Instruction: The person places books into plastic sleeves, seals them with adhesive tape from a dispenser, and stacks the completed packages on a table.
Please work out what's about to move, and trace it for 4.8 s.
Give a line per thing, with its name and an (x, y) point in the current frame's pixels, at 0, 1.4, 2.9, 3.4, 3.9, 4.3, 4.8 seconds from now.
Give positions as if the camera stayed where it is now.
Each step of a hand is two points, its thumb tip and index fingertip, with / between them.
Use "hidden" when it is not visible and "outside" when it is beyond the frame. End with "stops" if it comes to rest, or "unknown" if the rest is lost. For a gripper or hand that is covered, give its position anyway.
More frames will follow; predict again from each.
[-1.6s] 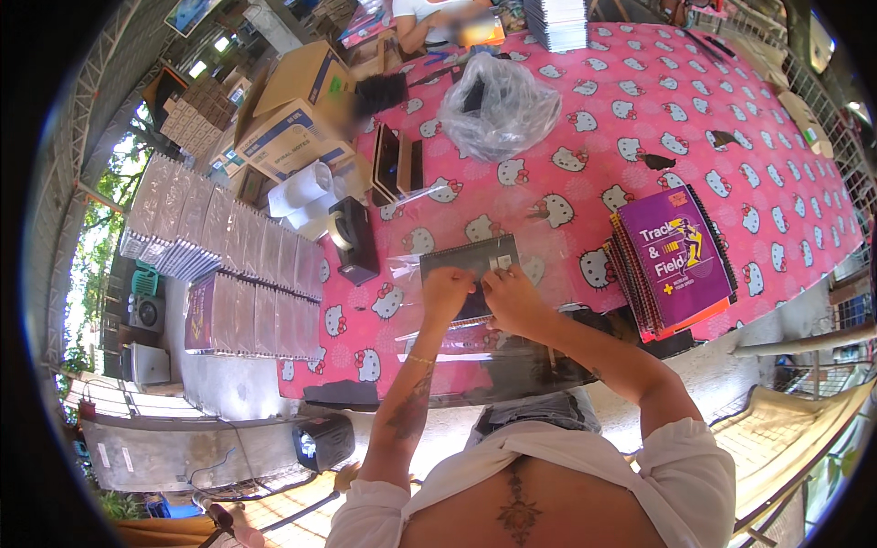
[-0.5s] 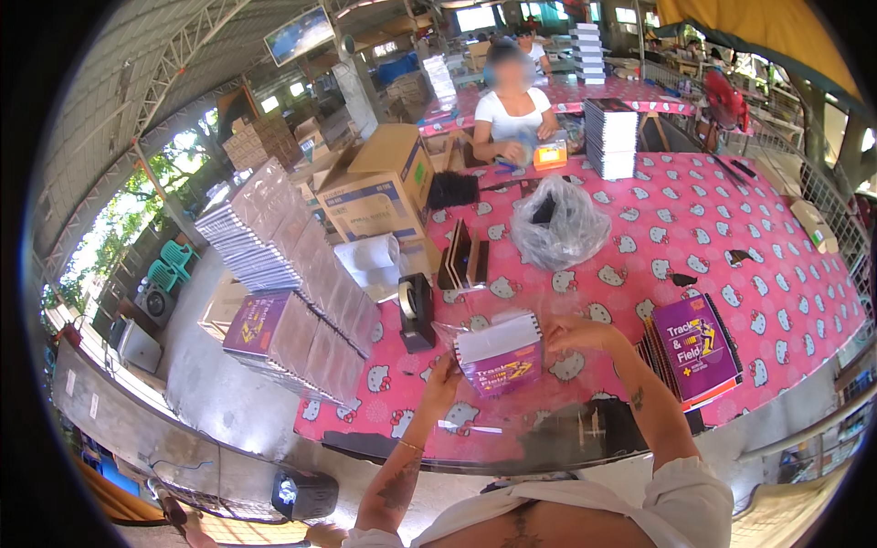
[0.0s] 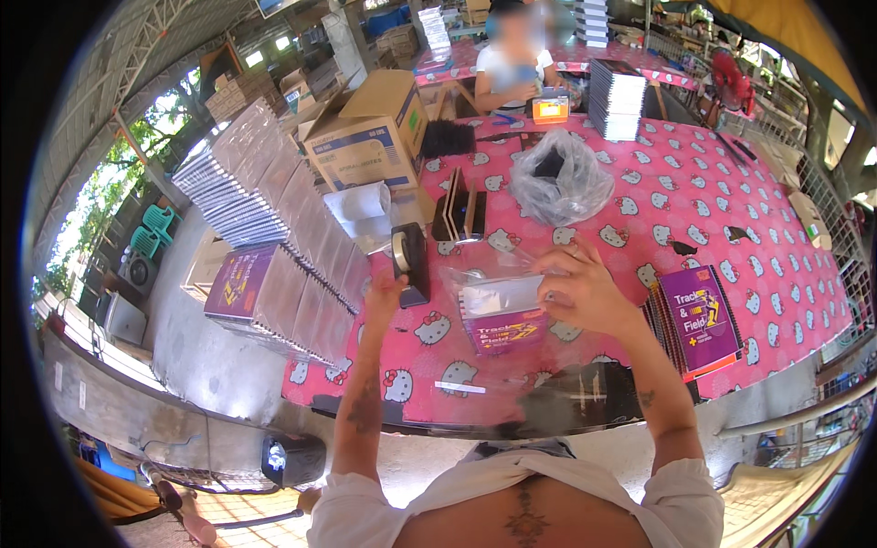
left hand: (405, 283)/(395, 271) (492, 271)/(499, 264) (491, 320)/(493, 272) (493, 299)/(492, 273) (492, 303)/(484, 286) (488, 306)/(484, 280) (399, 279)/(393, 277)
right hand: (545, 300)/(542, 274) (551, 320)/(557, 282) (523, 314)/(508, 278) (523, 306)/(519, 287) (524, 316)/(524, 292) (514, 296)/(510, 271) (513, 292)/(509, 274)

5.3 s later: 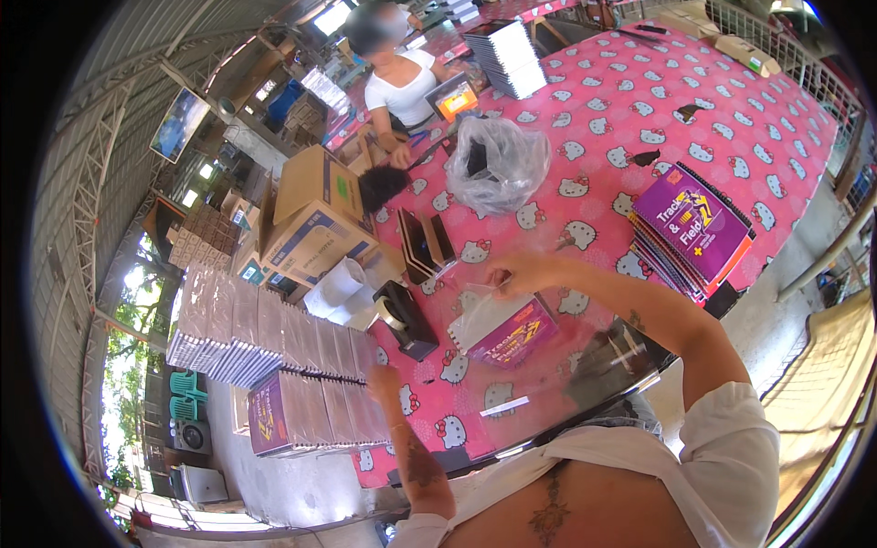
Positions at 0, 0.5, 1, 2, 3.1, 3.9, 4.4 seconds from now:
plastic-wrapped bundle of spiral notebooks: (508, 329) (502, 329) (515, 327) (493, 351) (495, 359) (520, 337) (516, 329)
left hand: (389, 367)/(385, 374) (486, 313)/(484, 309) (518, 327)/(492, 292) (407, 341)/(410, 339) (445, 346)/(448, 342) (508, 300)/(459, 254) (483, 324)/(486, 309)
right hand: (499, 299)/(489, 285) (498, 294)/(487, 276) (516, 409)/(493, 392) (489, 347)/(474, 326) (494, 350)/(478, 301) (536, 356)/(504, 326) (490, 297)/(469, 259)

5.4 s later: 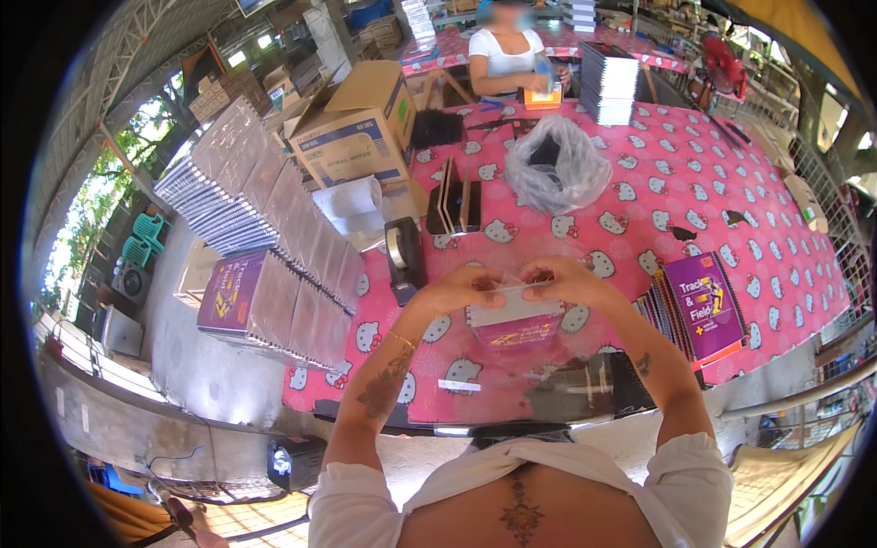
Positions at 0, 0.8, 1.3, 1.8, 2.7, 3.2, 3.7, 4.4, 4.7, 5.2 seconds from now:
plastic-wrapped bundle of spiral notebooks: (515, 319) (497, 316) (505, 316) (507, 315) (214, 282) stops
bundle of purple-covered spiral notebooks: (703, 306) (703, 306) (703, 306) (703, 306) (700, 303) (685, 304) (426, 336) (352, 382) (350, 366) (400, 356)
left hand: (504, 298)/(504, 289) (379, 295)/(381, 298) (496, 287)/(487, 279) (484, 346)/(468, 317) (220, 306)/(192, 324) (642, 348)/(667, 328) (423, 382)/(388, 346) (359, 405)/(332, 376) (366, 383)/(315, 345) (390, 368)/(358, 348)
right hand: (526, 300)/(523, 282) (511, 294)/(509, 279) (521, 292)/(518, 272) (523, 335)/(539, 277) (717, 290)/(719, 280) (700, 278)/(694, 266) (484, 319)/(467, 292) (361, 394)/(358, 343) (368, 388)/(364, 341) (435, 359)/(449, 304)

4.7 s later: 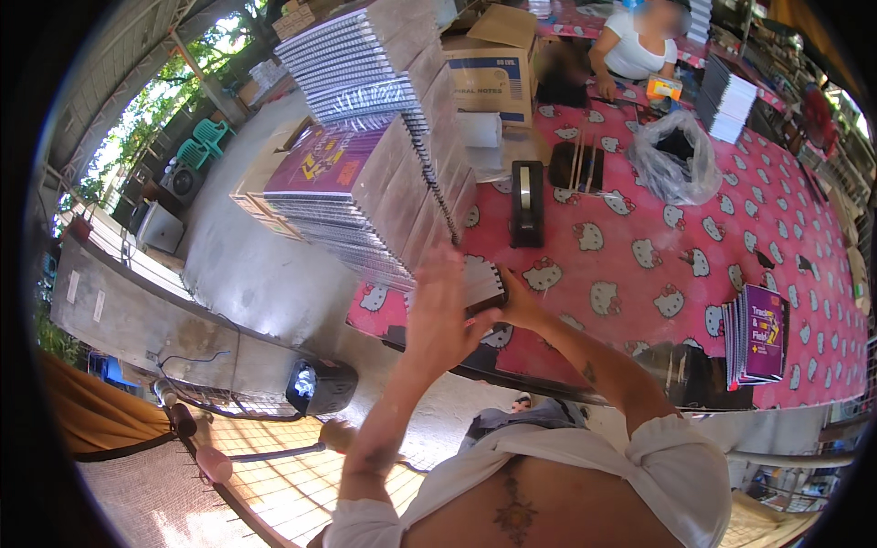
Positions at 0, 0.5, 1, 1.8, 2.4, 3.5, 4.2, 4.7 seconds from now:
bundle of purple-covered spiral notebooks: (469, 290) (532, 292) (629, 291) stops
clear plastic wrapping sheet: hidden hidden (626, 306) (621, 312) (629, 288) stops
left hand: (486, 312)/(447, 257) (519, 302)/(485, 274) (617, 285)/(581, 286) (546, 357)/(543, 352) (579, 224)/(566, 225) (624, 223)/(625, 215) (636, 224)/(639, 221) (633, 232)/(636, 228)
right hand: (475, 320)/(479, 270) (568, 303)/(586, 254) (665, 289)/(655, 292) (645, 382)/(644, 375) (600, 340)/(615, 310) stops

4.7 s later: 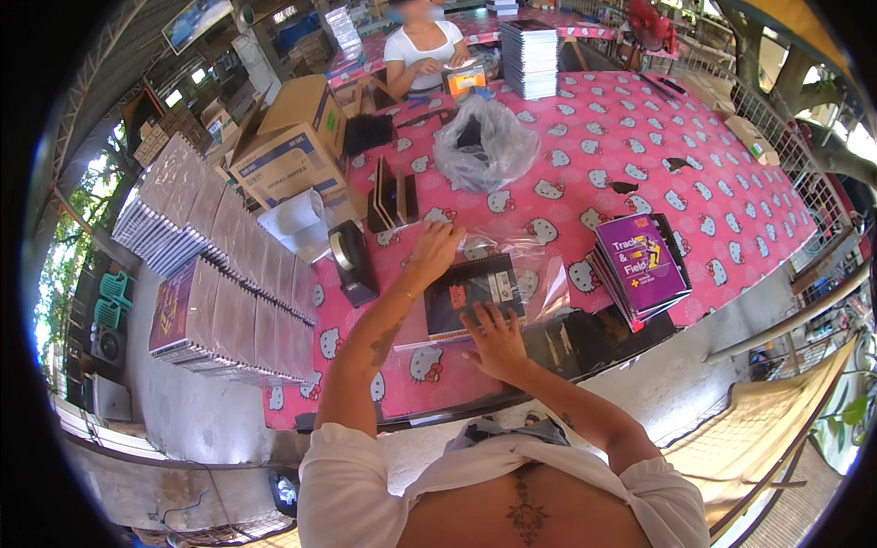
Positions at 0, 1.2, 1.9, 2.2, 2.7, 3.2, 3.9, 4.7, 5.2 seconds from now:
bundle of purple-covered spiral notebooks: (473, 295) (473, 295) (474, 295) (472, 297) (476, 299) (476, 299) (472, 300) (448, 287) (424, 283)
clear plastic wrapping sheet: (480, 289) (464, 288) (476, 295) (477, 298) (478, 301) (478, 301) (475, 301) (443, 270) (424, 272)
left hand: (454, 240)/(456, 235) (479, 308)/(470, 292) (470, 310)/(475, 303) (476, 326)/(477, 313) (349, 282)/(347, 285) (346, 294)/(346, 292) (475, 309)/(457, 319) (404, 313)/(401, 296) (360, 279)/(362, 279)
right hand: (468, 354)/(465, 316) (446, 275)/(444, 271) (481, 348)/(479, 311) (490, 332)/(483, 298) (500, 330)/(494, 308) (499, 325)/(493, 308) (488, 337)/(487, 313) (486, 230)/(483, 245) (415, 280)/(403, 258)

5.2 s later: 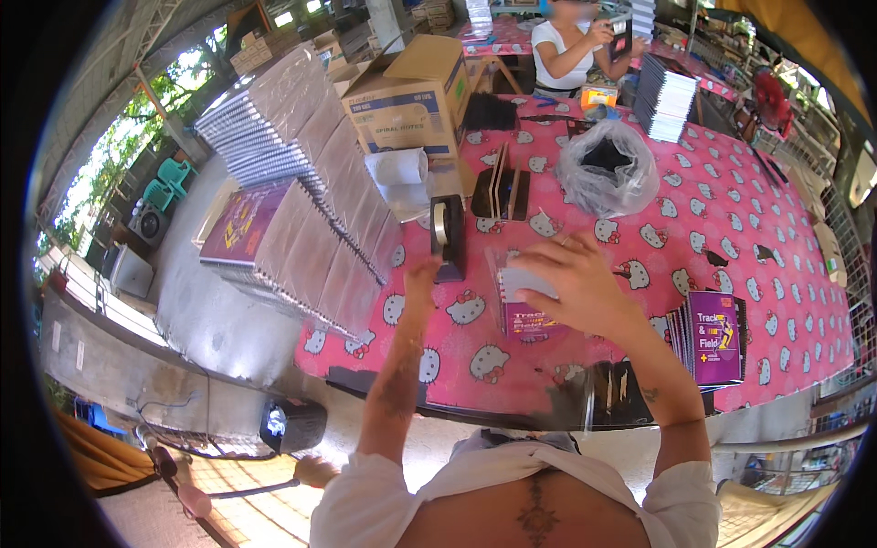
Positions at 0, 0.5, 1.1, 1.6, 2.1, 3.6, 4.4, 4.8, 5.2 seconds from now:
bundle of purple-covered spiral notebooks: (537, 300) (519, 305) (522, 309) (538, 301) stops
clear plastic wrapping sheet: (537, 288) (519, 290) (524, 297) (540, 282) (538, 283) (541, 284) (537, 290) stops
left hand: (437, 260)/(439, 260) (429, 274)/(433, 283) (490, 261)/(496, 233) (491, 258)/(497, 250) (496, 265)/(503, 256) (506, 274)/(514, 257) (515, 273)/(518, 257) (514, 287)/(519, 259) (516, 294)/(514, 269)
right hand: (525, 293)/(521, 267) (493, 293)/(499, 262) (490, 299)/(494, 272) (570, 318)/(578, 280) (523, 330)/(505, 262) (539, 242)/(519, 225) (530, 245)/(517, 211) (556, 305)/(540, 254) (547, 296)/(544, 276)

